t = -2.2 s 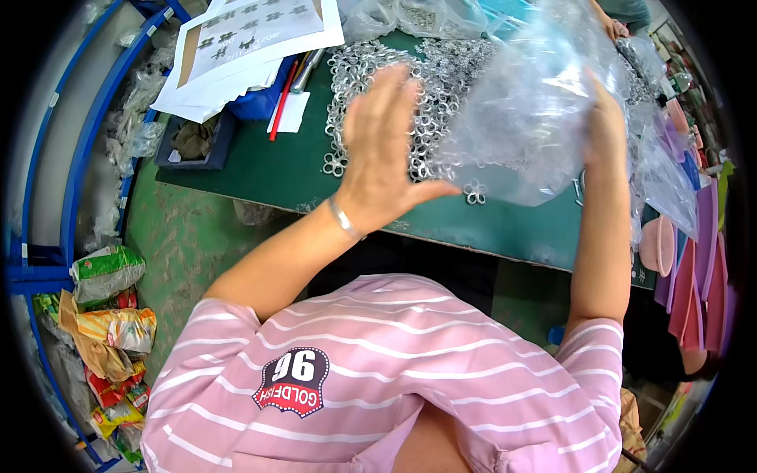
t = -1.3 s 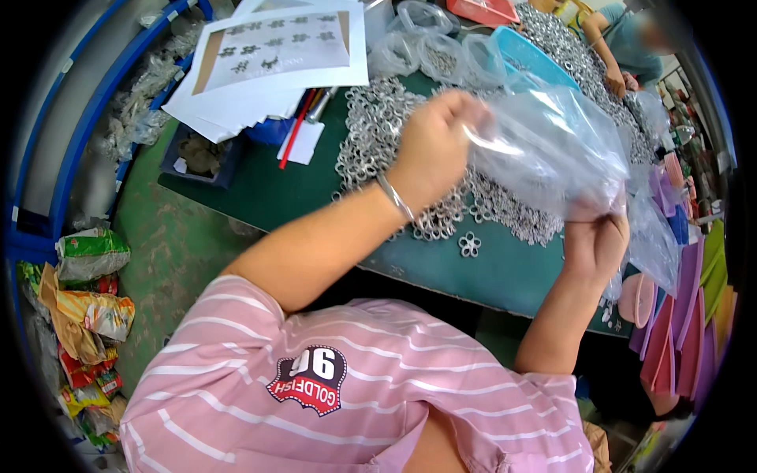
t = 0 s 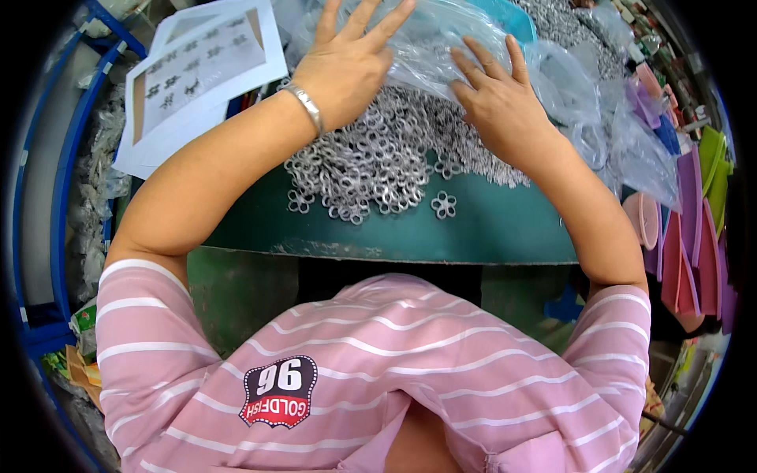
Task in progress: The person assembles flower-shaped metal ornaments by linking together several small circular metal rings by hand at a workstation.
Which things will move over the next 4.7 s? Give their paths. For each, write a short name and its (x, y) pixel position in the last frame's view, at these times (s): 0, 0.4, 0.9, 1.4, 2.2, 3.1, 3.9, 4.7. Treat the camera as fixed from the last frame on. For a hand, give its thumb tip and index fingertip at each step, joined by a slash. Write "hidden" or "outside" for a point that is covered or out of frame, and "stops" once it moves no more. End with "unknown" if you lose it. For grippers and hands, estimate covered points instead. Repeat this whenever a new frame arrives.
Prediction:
clear plastic bag: (432, 47) (420, 103) stops
silver metal flower ornament: (444, 205) (444, 205) (439, 208) (451, 220) (445, 229) (426, 238) (420, 238) (421, 244)
silver metal flower ornament: (448, 166) (448, 166) (448, 166) (448, 166) (448, 166) (448, 166) (448, 166) (464, 218)
left hand: (383, 75)/(387, 59) (354, 123)/(368, 115) (404, 215)/(415, 208) (429, 237)/(435, 210) (422, 230)/(427, 226) (410, 225)/(427, 222) (409, 233)/(421, 220) (411, 238)/(421, 224)
right hand: (475, 99)/(468, 88) (460, 214)/(460, 206) (451, 213)/(455, 207) (459, 213)/(449, 213) (453, 222)/(442, 224) (441, 234)/(442, 232) (478, 205)/(479, 199) (473, 215)/(464, 213)

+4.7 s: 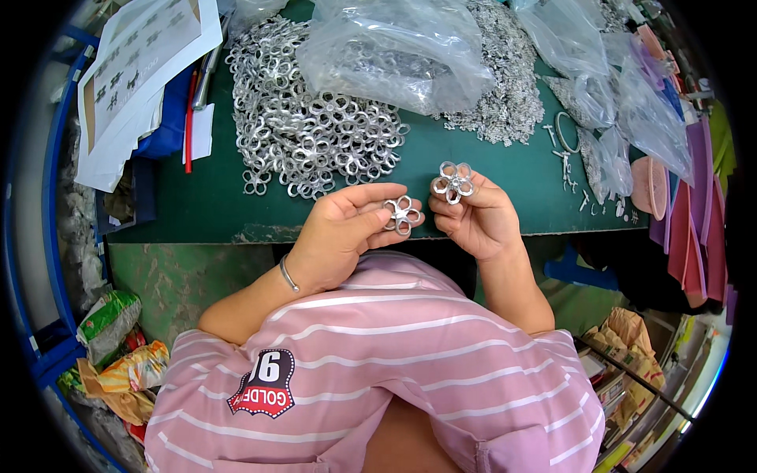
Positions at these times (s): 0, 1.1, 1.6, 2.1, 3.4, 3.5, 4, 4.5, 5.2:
silver metal flower ornament: (401, 215) (406, 223) (384, 227) (389, 219) hidden hidden hidden hidden hidden
silver metal flower ornament: (453, 182) (445, 188) (386, 225) (392, 216) hidden hidden hidden hidden hidden
silver metal flower ornament: hidden hidden hidden (429, 164) (444, 175) (444, 174) (424, 159) (405, 173) (366, 194)
left hand: (389, 209)/(402, 190) (392, 208)/(411, 199) (377, 211)/(396, 207) (380, 202)/(397, 198) (418, 32)/(398, 33) (402, 66)/(396, 54) (382, 170)/(387, 143) (382, 178)/(388, 164) (339, 176)/(374, 175)
right hand: (465, 177)/(454, 175) (455, 184)/(444, 184) (383, 164)/(395, 137) (431, 169)/(431, 148) (454, 178)/(458, 169) (453, 180)/(457, 171) (439, 154)/(425, 156) (420, 169)/(408, 170) (416, 173)/(422, 157)

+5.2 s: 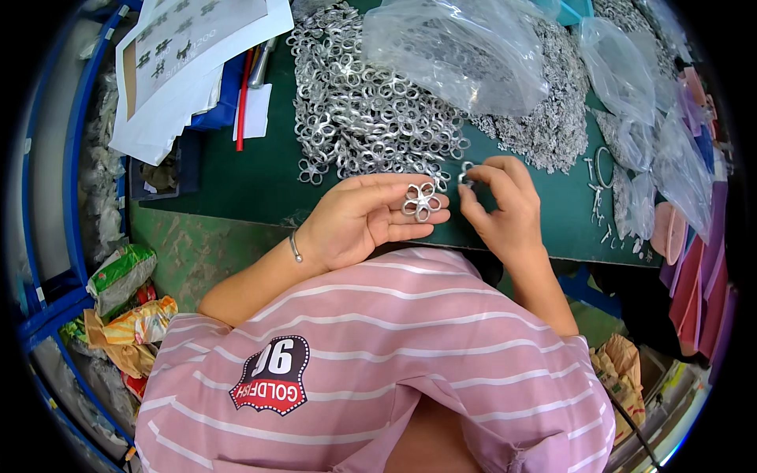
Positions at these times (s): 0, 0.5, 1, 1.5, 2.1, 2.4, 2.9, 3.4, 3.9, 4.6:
silver metal flower ornament: (421, 201) (419, 207) (418, 212) hidden hidden hidden (385, 211) (374, 210) (366, 207) (349, 193)
silver metal flower ornament: (468, 175) (475, 187) (497, 190) (491, 194) hidden hidden hidden hidden hidden hidden
silver metal flower ornament: hidden hidden hidden hidden hidden hidden (478, 195) (477, 195) (493, 194) hidden
left hand: (400, 182)/(430, 182) (409, 197)/(426, 186) (406, 207)/(426, 195) (466, 450)/(491, 419) outside (426, 445)/(468, 445) (395, 168)/(407, 189) (385, 168)/(399, 186) (377, 163)/(389, 185) (358, 150)/(375, 167)
right hand: (467, 187)/(476, 174) (482, 186)/(488, 183) (504, 186)/(495, 182) (502, 190)/(491, 184) (488, 169)/(481, 166) (442, 159)/(449, 153) (508, 193)/(508, 187) (482, 194)/(487, 192) (503, 191)/(490, 183) (461, 172)/(458, 176)

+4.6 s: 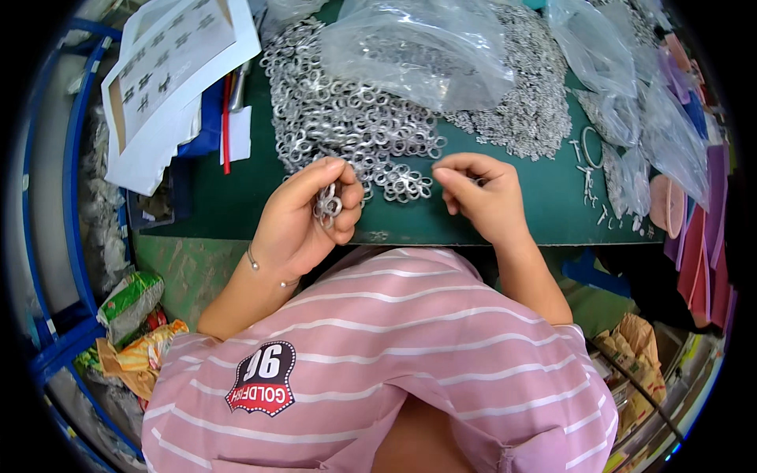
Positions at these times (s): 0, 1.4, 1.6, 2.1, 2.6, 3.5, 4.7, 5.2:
silver metal flower ornament: hidden hidden hidden (487, 207) (485, 209) (474, 207) (455, 213) (453, 217)
silver metal flower ornament: (416, 186) (416, 186) (408, 190) (472, 187) (471, 184) (462, 188) hidden hidden
silver metal flower ornament: hidden hidden hidden (399, 177) (398, 181) (402, 178) (435, 182) (433, 188)
left hand: (331, 162)/(348, 177) (361, 187)/(364, 178) (375, 191)/(382, 181) (396, 198)/(398, 178) (390, 193)/(391, 178) (384, 177)/(393, 160) (406, 183)/(416, 186) (410, 187)/(414, 195)
right hand: (438, 170)/(437, 174) (446, 192)/(446, 185) (420, 195)/(425, 185) (482, 177)/(470, 180) (481, 176)/(468, 177) (470, 174)/(461, 175) (445, 178)/(426, 176) (444, 183)/(428, 182)

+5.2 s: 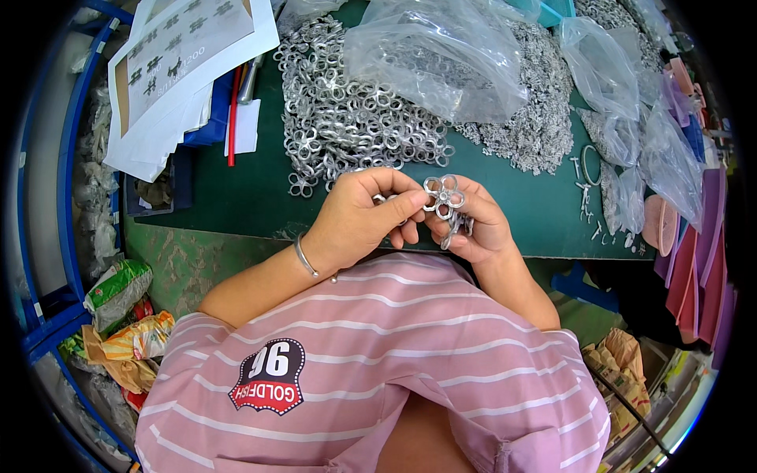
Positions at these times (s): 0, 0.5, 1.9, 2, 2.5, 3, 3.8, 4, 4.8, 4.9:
silver metal flower ornament: hidden hidden (450, 146) (476, 157) (468, 183) (474, 191) (467, 190) (467, 192) hidden hidden
silver metal flower ornament: hidden hidden (405, 194) (405, 194) (405, 194) (405, 194) (426, 181) (425, 185) hidden hidden
silver metal flower ornament: hidden hidden hidden hidden hidden hidden hidden hidden (447, 157) (457, 171)
left hand: (421, 194)/(423, 201) (398, 143)/(440, 154) (404, 170)/(417, 146) (399, 168)/(415, 144) (393, 141)/(400, 133) (395, 163)/(401, 158) (415, 173)/(417, 182) (412, 176)/(418, 184) (387, 154)/(390, 136) (387, 154)/(391, 139)
right hand: (452, 192)/(436, 190) (406, 205)/(406, 184) (456, 155)/(464, 147) (481, 168)/(487, 162) (478, 186)/(479, 177) (482, 188)/(469, 183) (477, 183)/(462, 179) (478, 185)/(462, 180) (449, 161)/(453, 155) (466, 177)/(468, 173)

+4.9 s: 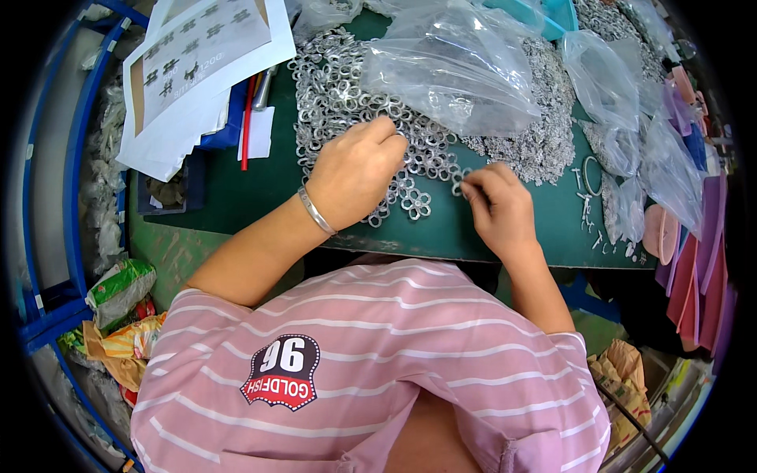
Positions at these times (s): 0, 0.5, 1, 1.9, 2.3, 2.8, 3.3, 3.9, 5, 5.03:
silver metal flower ornament: (462, 181) (465, 191) (468, 190) (470, 193) (484, 203) (476, 201) (475, 198) (475, 193) (433, 217) (435, 213)
silver metal flower ornament: hidden hidden (430, 191) (436, 198) (456, 199) (451, 202) (445, 200) (444, 199) hidden hidden
left hand: (395, 163)/(400, 149) (413, 207)/(414, 199) (426, 201)/(427, 187) (426, 194)/(430, 188) (451, 193)/(449, 189) (440, 187)/(449, 194) (434, 193)/(444, 195) (431, 194)/(439, 193) (387, 208)/(389, 190) (387, 207)/(389, 190)
right hand: (471, 187)/(472, 183) (469, 195)/(472, 189) (476, 196)/(479, 190) (478, 198)/(480, 192) (498, 201)/(487, 193) (491, 199)/(474, 189) (490, 198)/(476, 188) (486, 193)/(478, 188) (440, 227)/(445, 218) (445, 224)/(450, 215)

